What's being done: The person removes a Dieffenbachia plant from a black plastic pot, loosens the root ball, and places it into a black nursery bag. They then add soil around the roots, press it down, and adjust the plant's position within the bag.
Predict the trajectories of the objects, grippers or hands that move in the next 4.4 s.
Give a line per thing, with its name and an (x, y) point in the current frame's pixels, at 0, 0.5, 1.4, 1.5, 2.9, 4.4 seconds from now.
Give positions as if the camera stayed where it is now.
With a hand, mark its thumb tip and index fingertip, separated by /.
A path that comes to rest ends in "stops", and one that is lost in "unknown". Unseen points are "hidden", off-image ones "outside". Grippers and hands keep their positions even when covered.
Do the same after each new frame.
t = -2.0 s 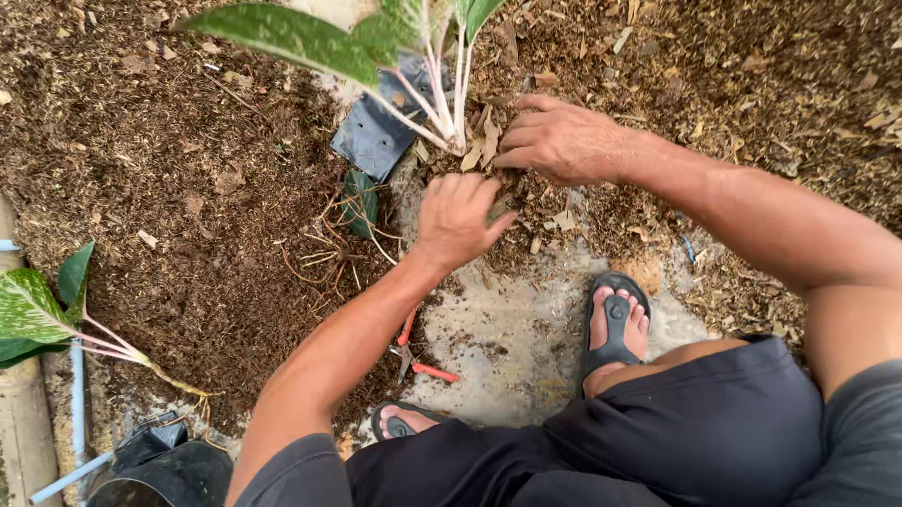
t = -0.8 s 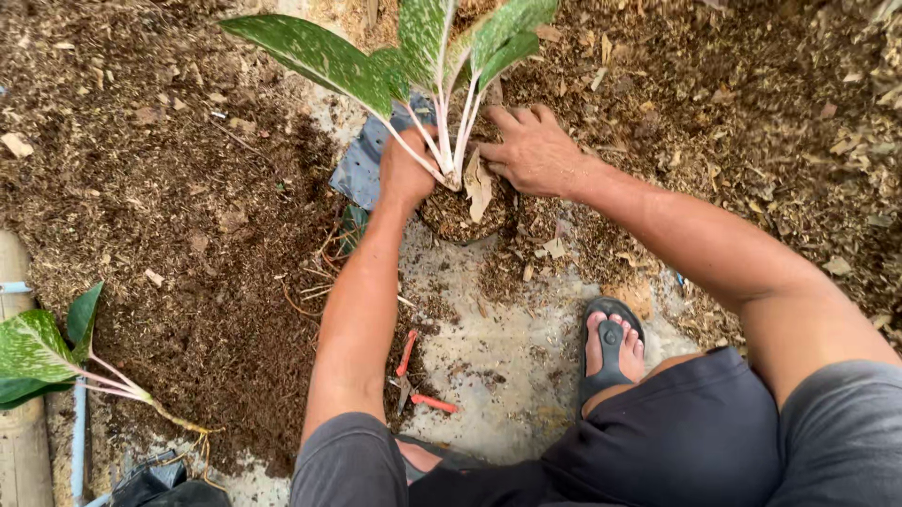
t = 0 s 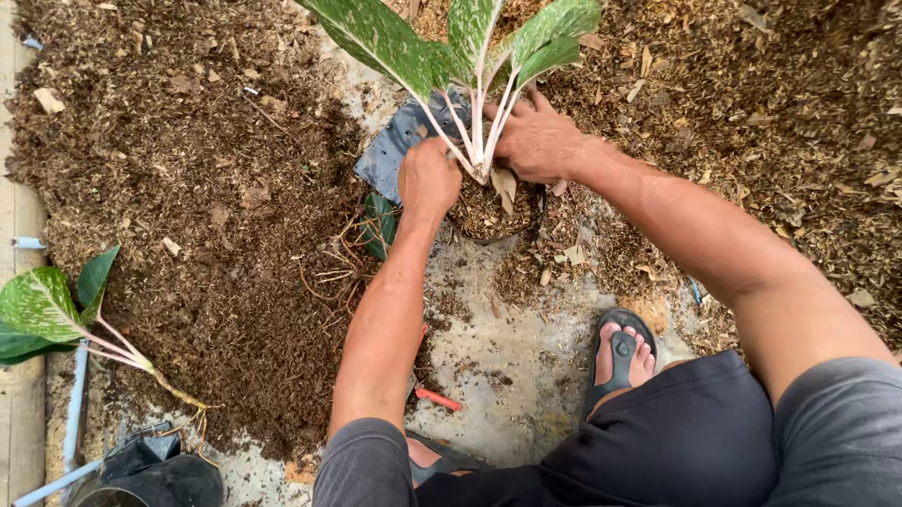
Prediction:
variegated Dieffenbachia plant: (465, 77) (479, 80) (490, 95) (490, 99) (501, 91) (466, 83)
soil-filled black nursery bag: (490, 200) (490, 199) (506, 183) (505, 183) (501, 196) (509, 180)
left hand: (450, 159)/(461, 143) (440, 180)/(437, 181) (469, 216)/(466, 229) (464, 216)/(462, 231) (494, 181)/(493, 149) (471, 176)/(458, 142)
right hand: (502, 167)/(475, 154) (508, 193)/(500, 181) (494, 224)/(507, 215) (495, 220)/(505, 214) (514, 192)/(498, 151) (617, 226)/(633, 179)

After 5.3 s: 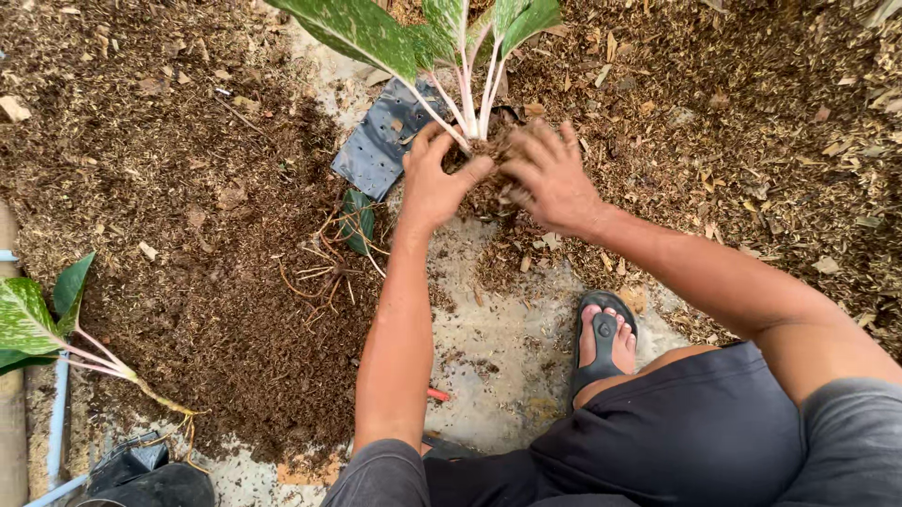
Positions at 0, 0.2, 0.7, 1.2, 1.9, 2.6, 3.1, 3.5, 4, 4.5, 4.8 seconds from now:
variegated Dieffenbachia plant: (454, 59) (464, 57) (442, 63) (482, 62) (480, 63) (480, 63) (532, 73) (544, 94) (545, 88) (533, 70) (504, 70)
soil-filled black nursery bag: (486, 172) (490, 178) (481, 171) (499, 173) (507, 174) stops
left hand: (481, 160)/(465, 136) (481, 170)/(465, 124) (458, 165)/(452, 153) (483, 176)/(491, 160) (472, 175)/(474, 148) (452, 156)/(442, 133) (506, 171)/(501, 147) (513, 188)/(507, 168) (512, 185)/(503, 169) (485, 182)/(484, 155) (472, 183)/(485, 168)
right hand: (504, 198)/(498, 160) (501, 149)/(493, 109) (518, 168)/(518, 133) (520, 175)/(511, 153) (561, 162)/(562, 124) (584, 240)/(580, 213) (514, 103)/(515, 89) (506, 113)/(505, 104) (503, 123)/(502, 122) (530, 169)/(511, 155) (514, 179)/(499, 161)

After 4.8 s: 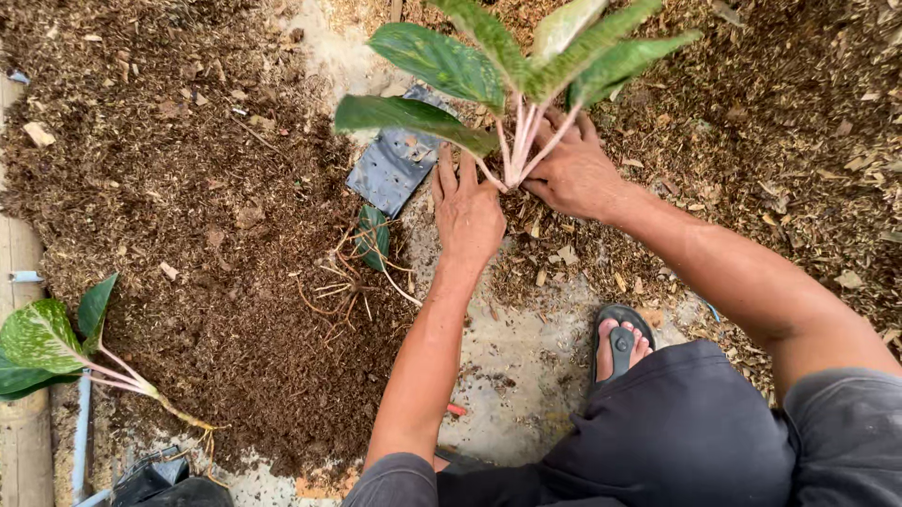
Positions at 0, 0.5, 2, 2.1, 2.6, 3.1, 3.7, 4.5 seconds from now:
variegated Dieffenbachia plant: (519, 87) (499, 78) (496, 79) (497, 82) (482, 87) (511, 85) (514, 97) (514, 76)
left hand: (486, 198)/(498, 183) (475, 171)/(481, 153) (458, 195)/(445, 191) (457, 193)/(446, 190) (464, 191)/(455, 183) (504, 194)/(509, 183) (497, 203)/(512, 184) (497, 211)/(494, 211)
right hand: (528, 193)/(512, 175) (527, 167)/(522, 151) (555, 157)/(572, 169) (558, 155)/(574, 171) (559, 160)/(561, 159) (540, 186)/(527, 177) (553, 170)/(548, 161) (574, 172)/(574, 179)

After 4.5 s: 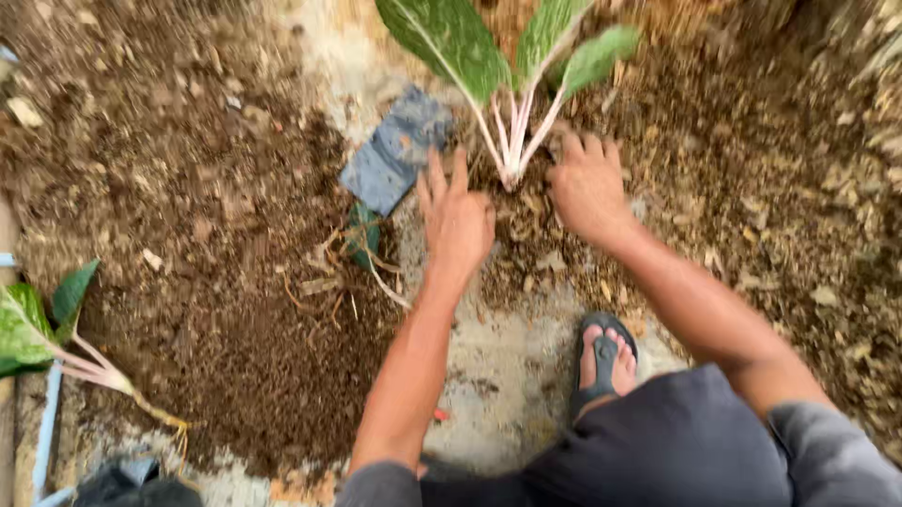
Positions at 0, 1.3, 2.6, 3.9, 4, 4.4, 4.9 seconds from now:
variegated Dieffenbachia plant: (510, 85) (460, 96) (481, 70) (495, 73) (495, 77) (496, 78) (488, 74)
left hand: (487, 215)/(485, 216) (453, 181)/(441, 178) (455, 170)/(447, 178) (508, 170)/(499, 130) (500, 168)/(494, 129) (458, 161)/(438, 143) (480, 163)/(473, 138)
right hand: (564, 182)/(564, 188) (561, 165)/(576, 183) (552, 141)/(552, 139) (507, 320)/(485, 303) (504, 322)/(479, 303) (595, 165)/(607, 146) (530, 163)/(517, 145)

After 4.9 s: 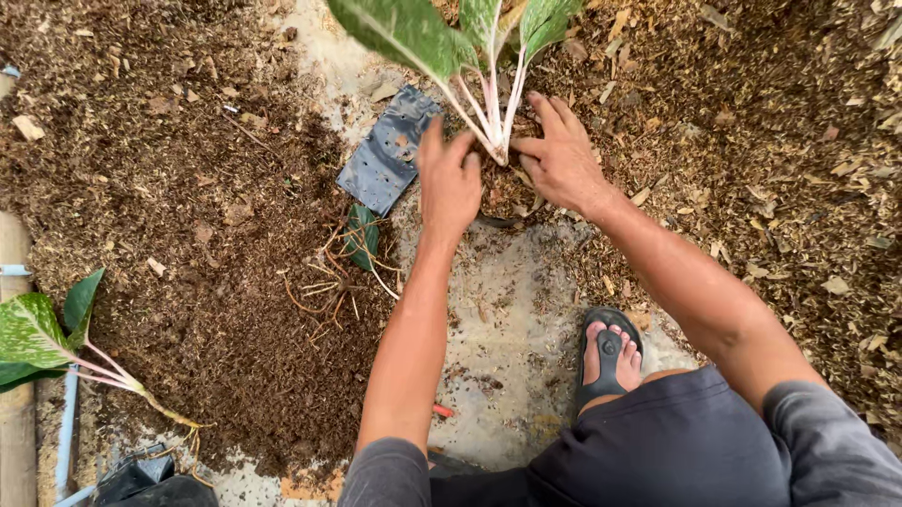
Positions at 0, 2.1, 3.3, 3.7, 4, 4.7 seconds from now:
variegated Dieffenbachia plant: (482, 68) outside outside stops
soil-filled black nursery bag: (507, 180) outside outside stops
red-handled pruning shears: (443, 410) hidden (390, 388) (330, 443) (275, 497) (264, 495)
bunch of cut roots: (327, 282) (327, 282) (327, 282) (327, 282) (363, 238) (253, 287)
left hand: (477, 158)/(470, 133) outside (437, 435)/(428, 426) (371, 464)/(375, 455) (317, 503)/(320, 489) (334, 458)/(309, 494)
right hand: (529, 157)/(515, 138) (548, 175)/(532, 158) (434, 338)/(420, 327) (378, 292)/(372, 271) (388, 219)/(369, 197) (351, 202)/(340, 186)

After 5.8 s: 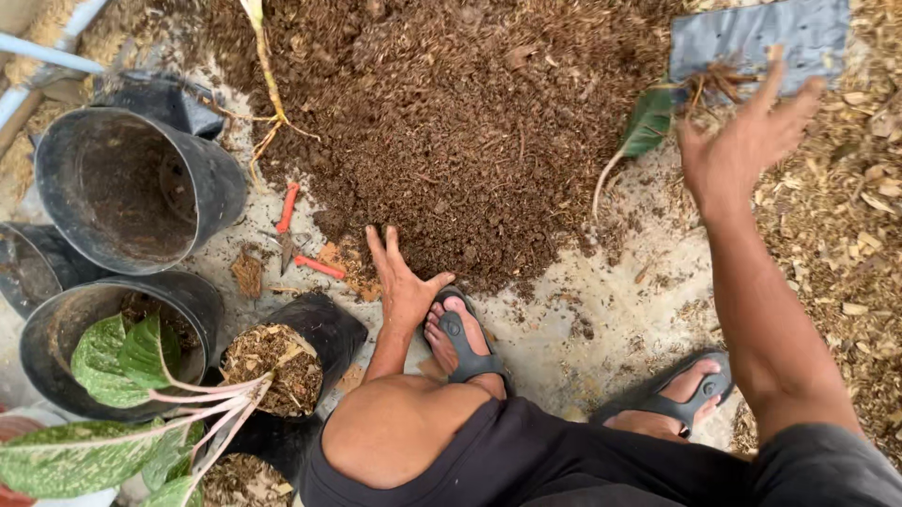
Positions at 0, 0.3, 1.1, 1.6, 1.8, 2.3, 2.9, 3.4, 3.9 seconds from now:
left hand: (451, 278)/(389, 228) (454, 276)/(377, 232) (438, 81)/(385, 64) outside (356, 85)/(349, 66) (360, 216)/(329, 220) (326, 80)/(316, 80) (467, 173)/(468, 161) (477, 189)/(476, 174)
right hand: (665, 131)/(683, 111) (496, 300)/(528, 244) (541, 90)/(549, 99) outside (546, 256)/(506, 237) (471, 141)/(467, 86) (588, 195)/(607, 168) (721, 81)/(792, 43) (713, 58)/(721, 45)

